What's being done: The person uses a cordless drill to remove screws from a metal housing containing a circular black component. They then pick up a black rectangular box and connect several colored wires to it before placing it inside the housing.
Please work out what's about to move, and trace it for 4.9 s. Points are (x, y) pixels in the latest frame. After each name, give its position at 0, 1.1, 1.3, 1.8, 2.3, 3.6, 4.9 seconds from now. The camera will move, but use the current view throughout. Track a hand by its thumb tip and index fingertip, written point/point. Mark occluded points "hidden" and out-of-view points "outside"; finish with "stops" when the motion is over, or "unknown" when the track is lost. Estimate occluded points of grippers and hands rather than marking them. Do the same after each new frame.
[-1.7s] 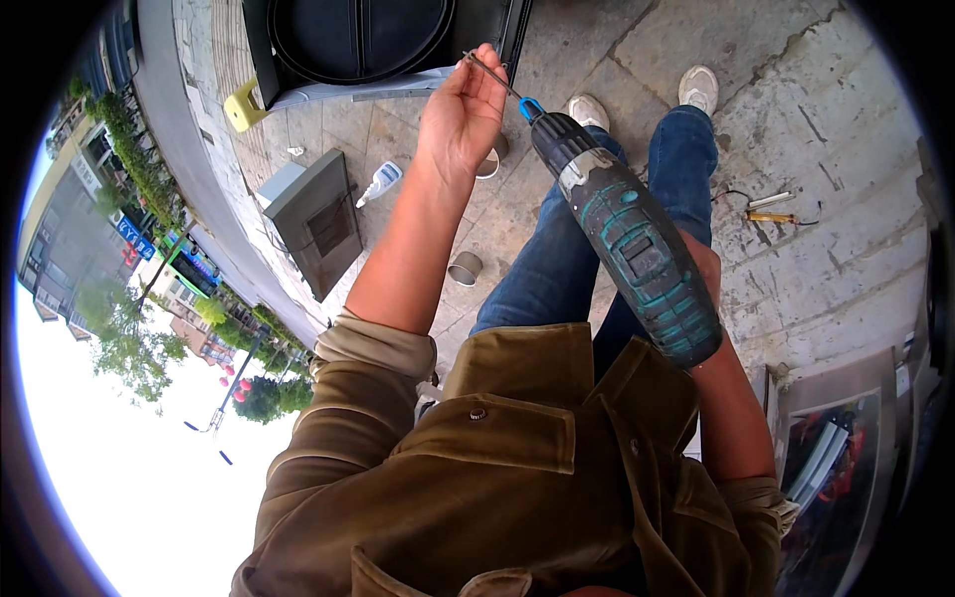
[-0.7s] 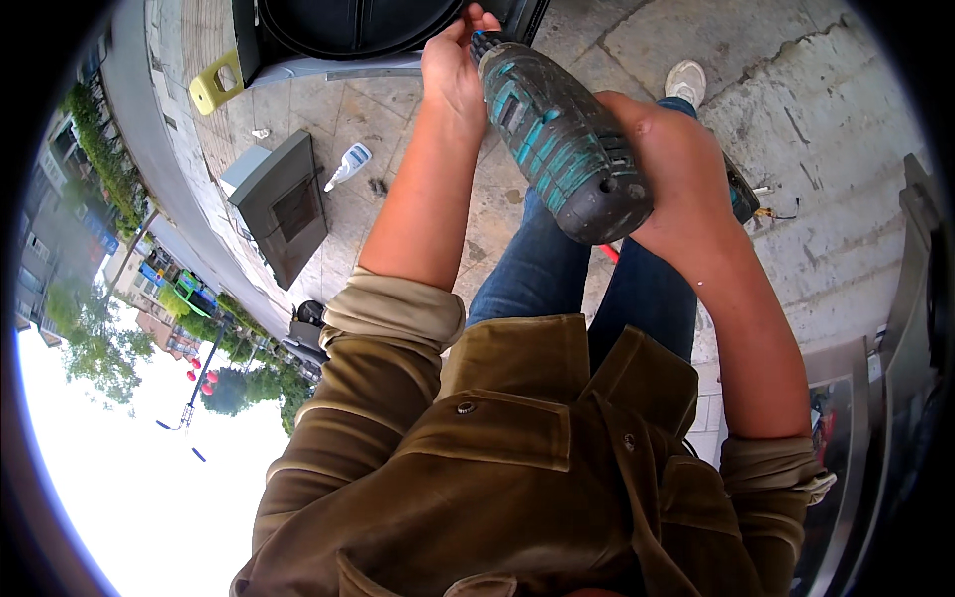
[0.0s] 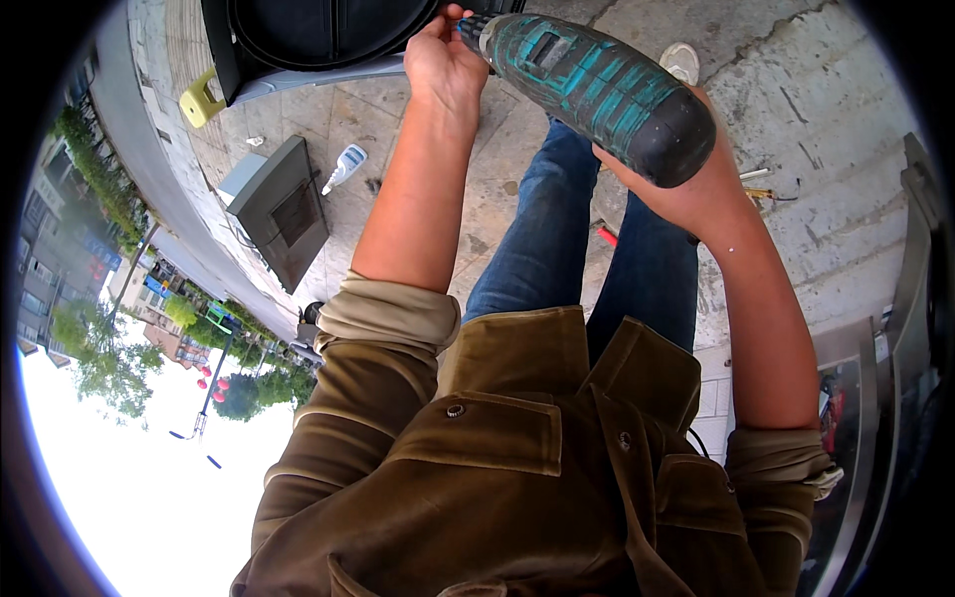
teal and black cordless drill: (597, 97) (555, 133) (548, 134) (525, 137) (522, 140) (532, 135) (625, 6)
left hand: (433, 17)/(442, 14) (246, 4)/outside outside unknown
right hand: (594, 146)/(605, 98) (569, 168)/(581, 123) (565, 167)/(577, 125) (559, 161)/(572, 119) (560, 162)/(572, 117) (568, 158)/(578, 116) (621, 50)/(631, 15)

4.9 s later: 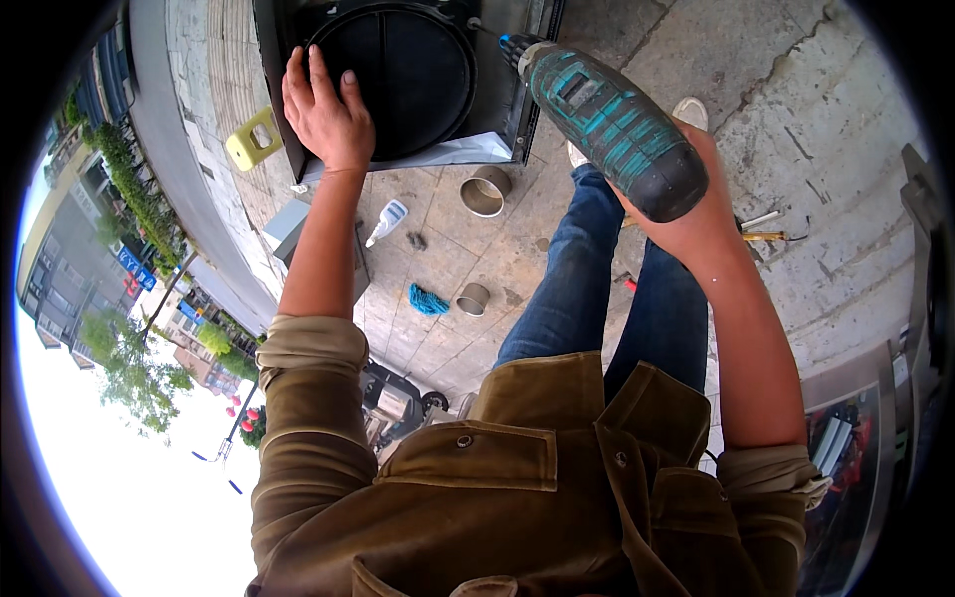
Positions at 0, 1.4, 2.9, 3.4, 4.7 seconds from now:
teal and black cordless drill: (609, 127) (769, 226) (864, 154) hidden outside
left hand: (352, 71)/(320, 45) (537, 145)/(524, 121) (557, 192)/(549, 165) (603, 351)/(601, 346) (722, 151)/(710, 135)
right hand: (605, 168)/(615, 133) (741, 278)/(744, 247) (829, 225)/(839, 187) unknown

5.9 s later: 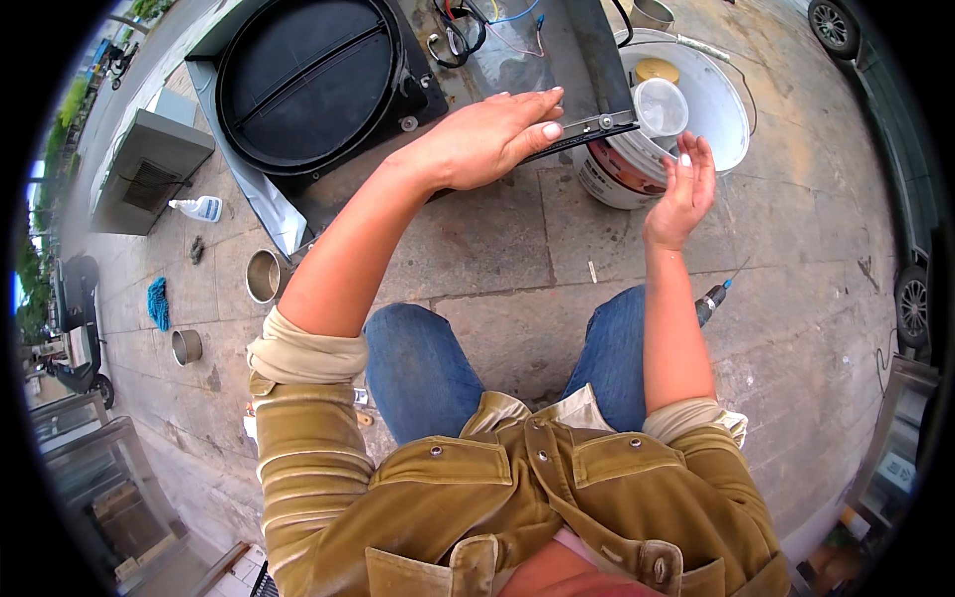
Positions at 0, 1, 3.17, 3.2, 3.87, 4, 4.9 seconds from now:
black rectangular plastic box: (295, 405) (295, 405) (529, 256) (550, 252) (677, 197) (679, 186) (555, 85)
bunch of colored wires: (485, 21) (485, 21) (485, 21) (485, 21) (485, 21) (485, 21) outside
left hand: (557, 130)/(556, 86) (330, 414)/(329, 415) (431, 401)/(395, 304) (456, 400)/(426, 296) (485, 91)/(487, 62) (482, 85)/(479, 54) outside
right hand: (683, 157)/(698, 137) (591, 169)/(586, 159) (452, 375)/(456, 238) (488, 364)/(485, 233) (770, 261)/(725, 158) (777, 262)/(739, 157) (631, 125)/(627, 12)

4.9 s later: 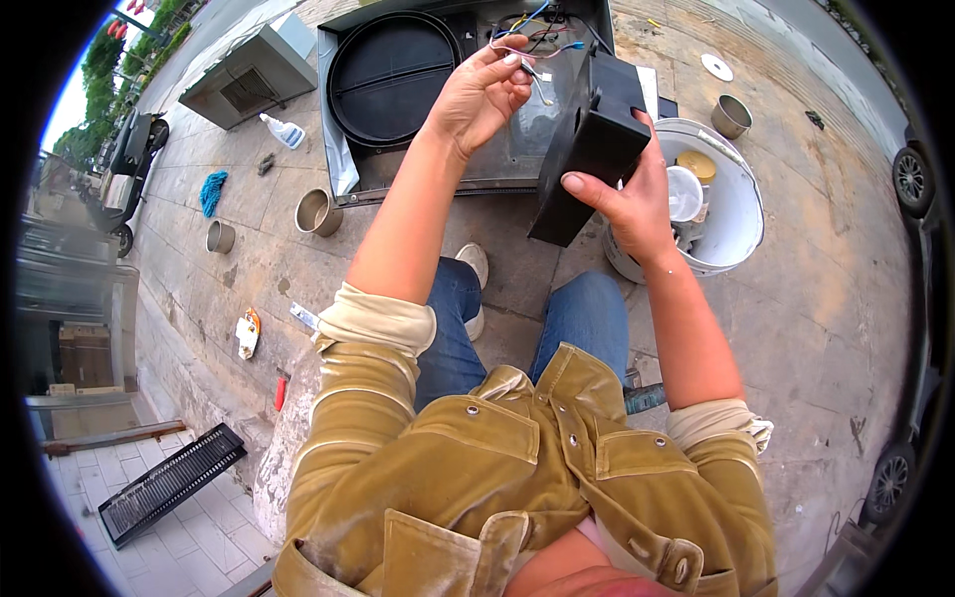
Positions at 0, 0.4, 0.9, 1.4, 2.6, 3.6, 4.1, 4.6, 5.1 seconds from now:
black rectangular plastic box: (588, 146) (562, 105) (562, 124) (561, 121) (554, 127) (554, 119) (556, 119) (554, 128) (552, 134)
bunch of colored wires: (525, 48) (497, 33) (499, 43) (499, 49) (514, 44) (523, 42) (528, 47) (529, 37) (536, 46)
left hand: (511, 57)/(524, 42) (459, 37)/(472, 28) (478, 46)/(491, 40) (478, 44)/(495, 44) (510, 45)/(513, 38) (519, 43)/(513, 39) (528, 54)/(517, 43) (541, 66)/(535, 44) (548, 71)/(563, 54)
right hand: (562, 181)/(623, 98) (520, 130)/(588, 57) (587, 115)/(566, 86) (574, 110)/(566, 78) (540, 113)/(545, 82) (542, 101)/(547, 79) (534, 104)/(553, 78) (551, 99)/(547, 91) (554, 107)/(549, 96)

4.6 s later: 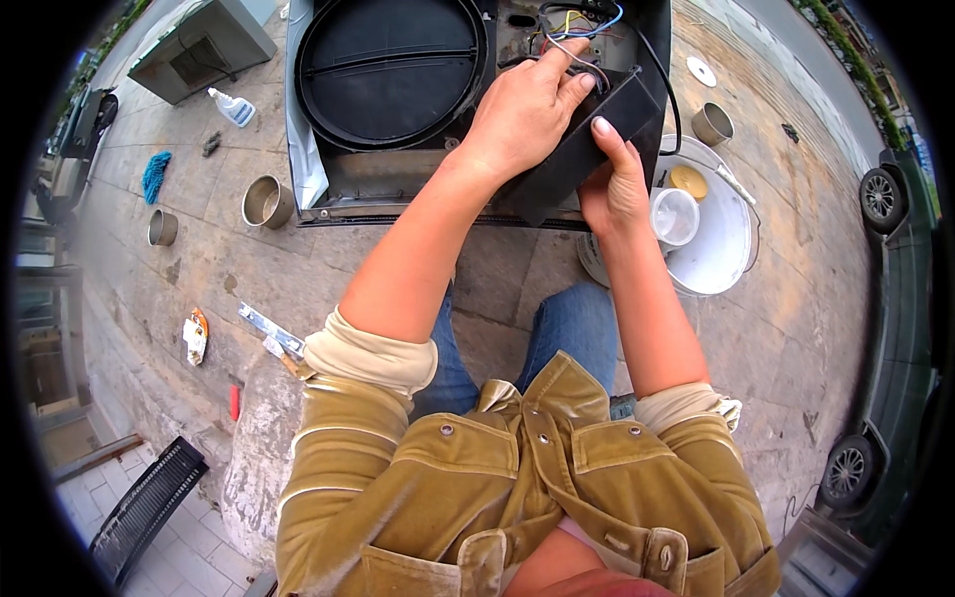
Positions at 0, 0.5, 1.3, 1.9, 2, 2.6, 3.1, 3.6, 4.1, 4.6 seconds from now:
bunch of colored wires: (582, 39) (578, 47) (593, 48) (596, 68) (595, 69) (593, 50) (572, 51) (577, 51) (554, 52) (563, 103)
left hand: (593, 79)/(584, 47) (590, 82)/(607, 63) (587, 90)/(594, 56) (586, 90)/(599, 66) (586, 87)/(589, 71) (600, 91)/(601, 77) (532, 39)/(537, 20) (576, 57)/(558, 40) outside (533, 106)/(559, 72)

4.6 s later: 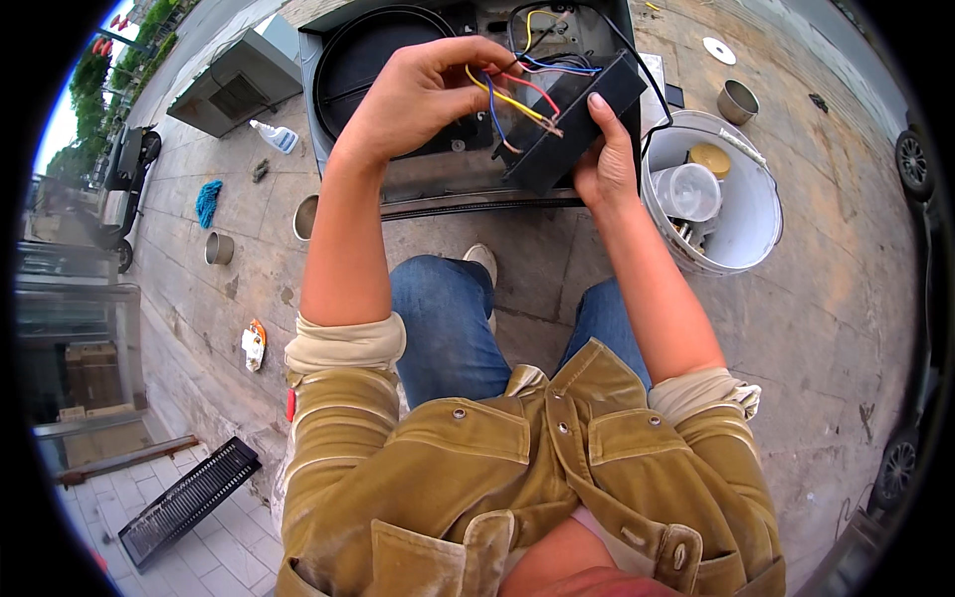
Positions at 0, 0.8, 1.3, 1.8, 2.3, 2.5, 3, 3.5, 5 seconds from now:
black rectangular plastic box: (575, 122) (564, 126) (582, 116) (563, 131) (562, 134) (562, 133) (562, 133) (561, 137) (555, 137)
bunch of colored wires: (522, 93) (552, 80) (534, 84) (567, 76) (574, 78) (575, 75) (569, 81) (574, 82) hidden
left hand: (496, 100)/(513, 67) (525, 97)/(546, 58) (523, 141)/(554, 121) (547, 78)/(570, 61) (549, 74)/(564, 66) (553, 82)/(564, 70) (571, 72)/(566, 59) (572, 82)/(575, 70) (578, 83)/(588, 68)
right hand: (591, 100)/(580, 90) (584, 110)/(575, 97) (582, 115)/(576, 105) (581, 114)/(574, 101) (571, 116)/(571, 99) (579, 116)/(577, 100) (574, 114)/(572, 97) stops

